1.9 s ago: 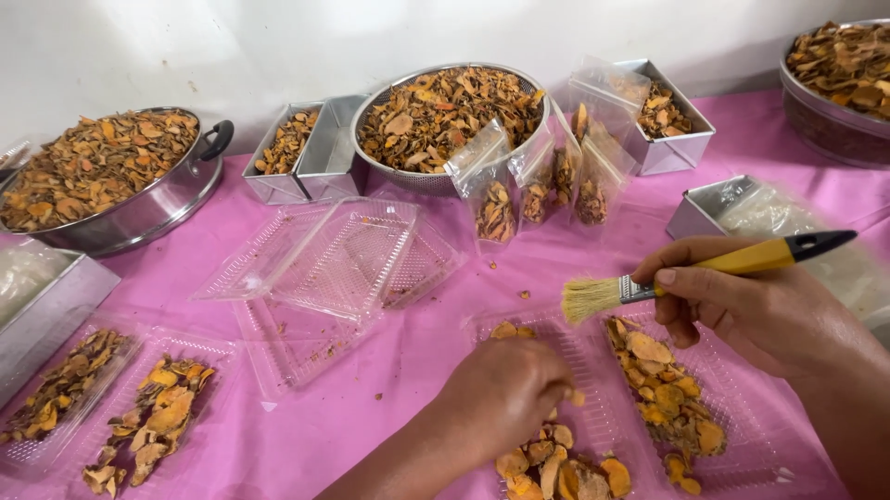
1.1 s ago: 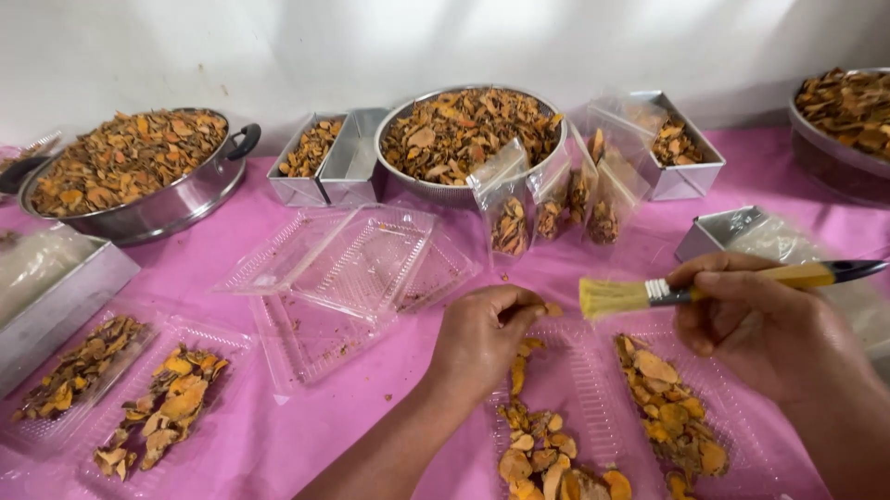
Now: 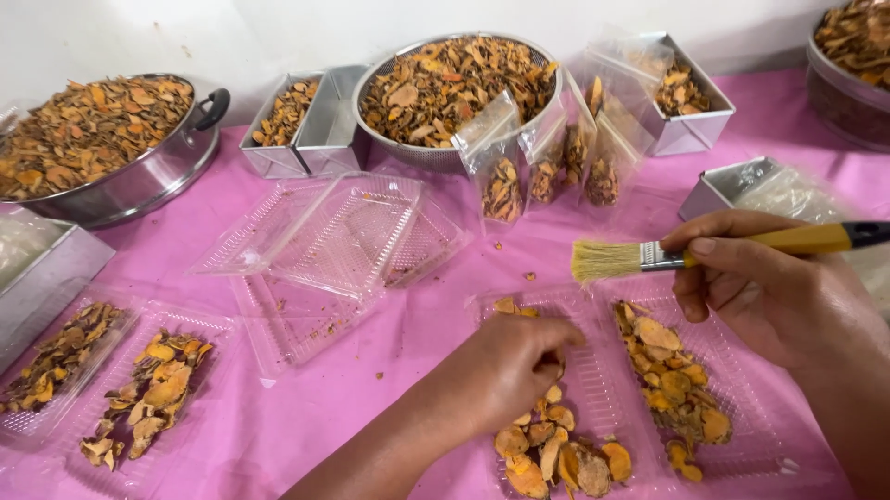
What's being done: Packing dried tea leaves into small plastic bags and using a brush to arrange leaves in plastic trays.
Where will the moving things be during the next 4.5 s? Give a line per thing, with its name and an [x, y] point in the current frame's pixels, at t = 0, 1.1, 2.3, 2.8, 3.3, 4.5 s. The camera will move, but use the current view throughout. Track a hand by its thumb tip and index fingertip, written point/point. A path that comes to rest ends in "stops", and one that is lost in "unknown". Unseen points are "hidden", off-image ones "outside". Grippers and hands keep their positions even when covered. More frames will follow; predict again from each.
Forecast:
yellow-handled brush: [730, 250] [736, 258] [698, 275] [701, 273] [708, 270] [718, 272]
curled orange dried slice: hidden hidden [558, 311] [535, 323] hidden hidden
left hand: [557, 371]/[588, 350] [521, 338]/[520, 332] [550, 305]/[554, 274] [517, 327]/[547, 305] [515, 395]/[529, 413] [579, 434]/[553, 445]
right hand: [701, 253]/[672, 245] [682, 262]/[658, 256] [657, 295]/[635, 301] [652, 286]/[630, 292] [654, 279]/[632, 284] [653, 283]/[630, 284]

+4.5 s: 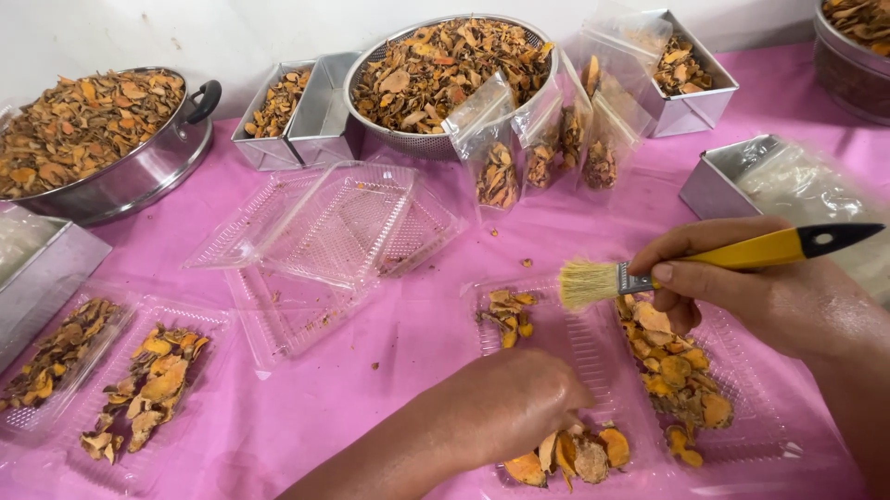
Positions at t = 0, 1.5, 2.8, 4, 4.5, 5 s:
small orange dried slice: hidden hidden [596, 397] [556, 275] hidden hidden
left hand: [579, 428]/[552, 439] [591, 439]/[590, 451] [590, 385]/[618, 376] [543, 276]/[553, 255] [504, 332]/[524, 331] [572, 454]/[574, 460]

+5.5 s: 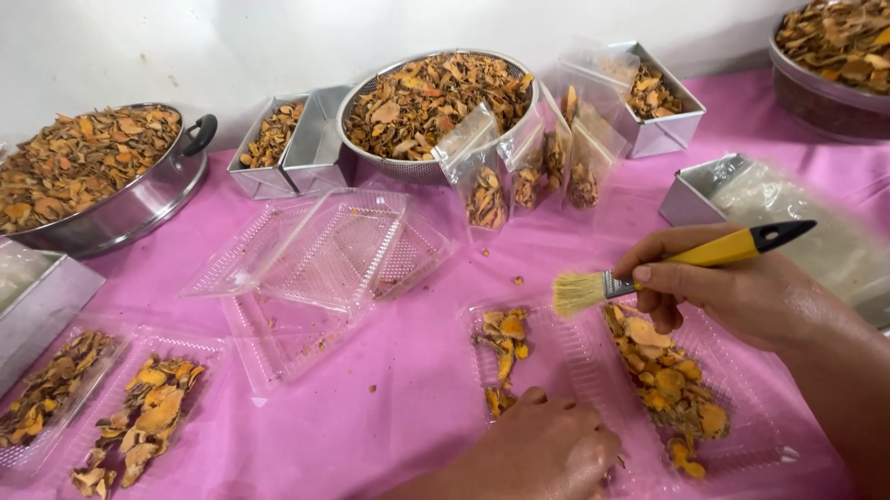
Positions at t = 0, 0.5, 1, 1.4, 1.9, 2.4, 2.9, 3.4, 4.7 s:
yellow-handled brush: [686, 262] [675, 269] [671, 266] [667, 266] [721, 249] [714, 296] [706, 262] [698, 261] [729, 242]
round orange dried slice: hidden hidden hidden hidden [546, 312] [538, 302] [555, 298] [527, 313] hidden
tan dried slice: hidden hidden hidden hidden [554, 437] [554, 437] [554, 437] [554, 437] [571, 361]
left hand: [593, 486]/[599, 462] [593, 470]/[598, 460] [612, 468]/[644, 437] [608, 449]/[634, 404] [544, 305]/[519, 254] [530, 300]/[512, 256] [545, 299]/[529, 250] [526, 306]/[536, 294] [556, 357]/[571, 336]
right hand: [637, 275]/[618, 280] [628, 279]/[610, 288] [627, 277]/[611, 285] [626, 277]/[609, 287] [671, 262]/[645, 253] [683, 308]/[642, 306] [678, 279]/[645, 276] [666, 271]/[640, 266] [679, 254]/[656, 246]

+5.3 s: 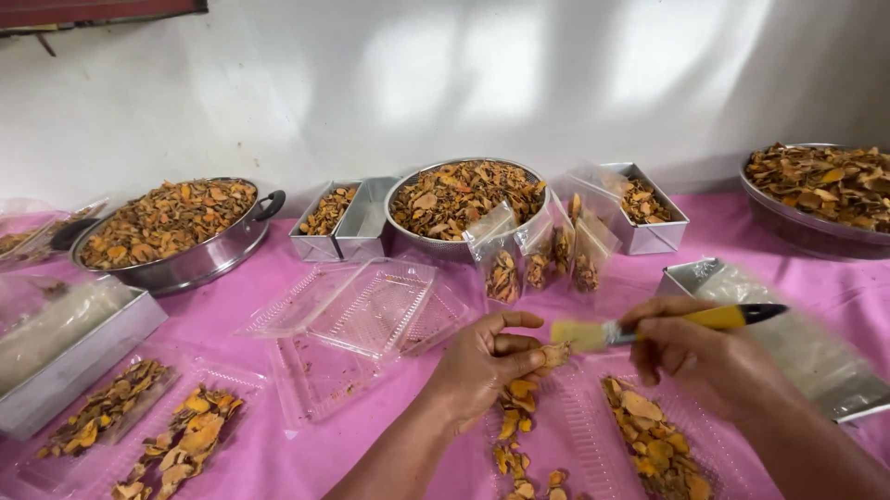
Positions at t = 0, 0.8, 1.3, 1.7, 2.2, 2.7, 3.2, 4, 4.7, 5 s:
yellow-handled brush: [669, 325] [675, 330] [672, 343] [672, 346] [694, 385] [707, 346] [692, 328] [678, 341] stops
small pale dried slice: outside outside outside outside [553, 390] [552, 359] [541, 373] hidden hidden hidden
left hand: [538, 359]/[541, 326] [517, 412]/[520, 411] [524, 495]/outside outside [549, 388]/[556, 358] [537, 360]/[537, 339] [527, 389]/[543, 376] outside outside outside
right hand: [645, 329]/[628, 332] [640, 335]/[624, 331] [631, 345]/[616, 345] [627, 350]/[612, 351] [642, 402]/[621, 395] [673, 357]/[654, 355] [653, 340]/[634, 337] [634, 342]/[620, 344] stops

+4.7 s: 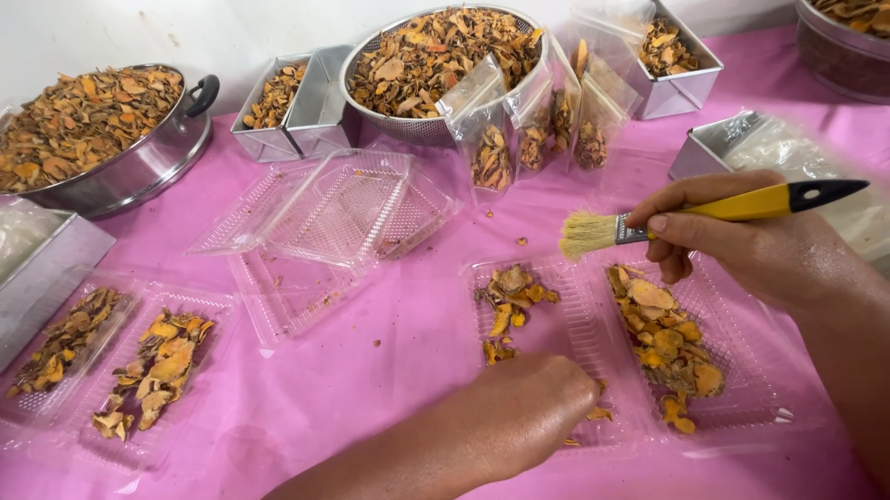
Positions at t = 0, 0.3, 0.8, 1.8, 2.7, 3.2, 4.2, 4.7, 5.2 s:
yellow-handled brush: [713, 214] [712, 216] [740, 203] [683, 251] [711, 233] [710, 234] [693, 225] [692, 249] [686, 252]
small yellow dried slice: hidden hidden [572, 295] [543, 250] hidden hidden hidden hidden hidden
left hand: [555, 420]/[547, 431] [539, 411]/[547, 416] [564, 286]/[575, 279] [537, 249]/[543, 239] [616, 437]/[586, 428] [565, 418]/[578, 426] [599, 411]/[572, 417] [569, 281]/[566, 273] [546, 275]/[544, 263]
right hand: [650, 224]/[629, 226] [649, 225]/[628, 227] [685, 222]/[662, 219] [638, 269]/[614, 259] [650, 242]/[623, 235] [650, 243]/[622, 233] [650, 239]/[630, 232] [643, 265]/[619, 263] [641, 273]/[615, 270]

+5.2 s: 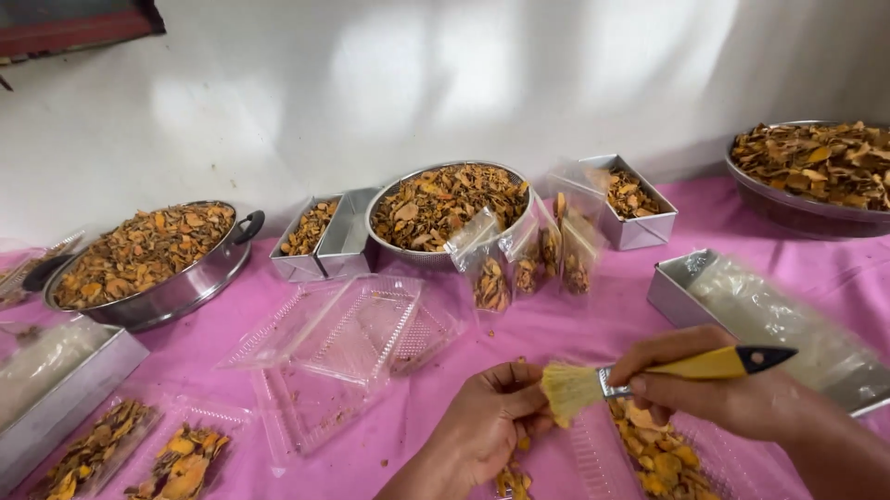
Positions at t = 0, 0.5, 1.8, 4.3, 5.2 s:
yellow-handled brush: [669, 372] [677, 345] [660, 347] hidden [678, 383]
small brown dried slice: [551, 404] [547, 378] hidden hidden hidden
long pale dried slice: hidden hidden hidden outside [565, 395]
left hand: [549, 390]/[546, 378] [553, 373]/[543, 369] outside [569, 478]/[568, 479] [542, 387]/[547, 391]
right hand: [632, 391]/[609, 387] [639, 361]/[616, 353] [622, 349]/[600, 351] unknown

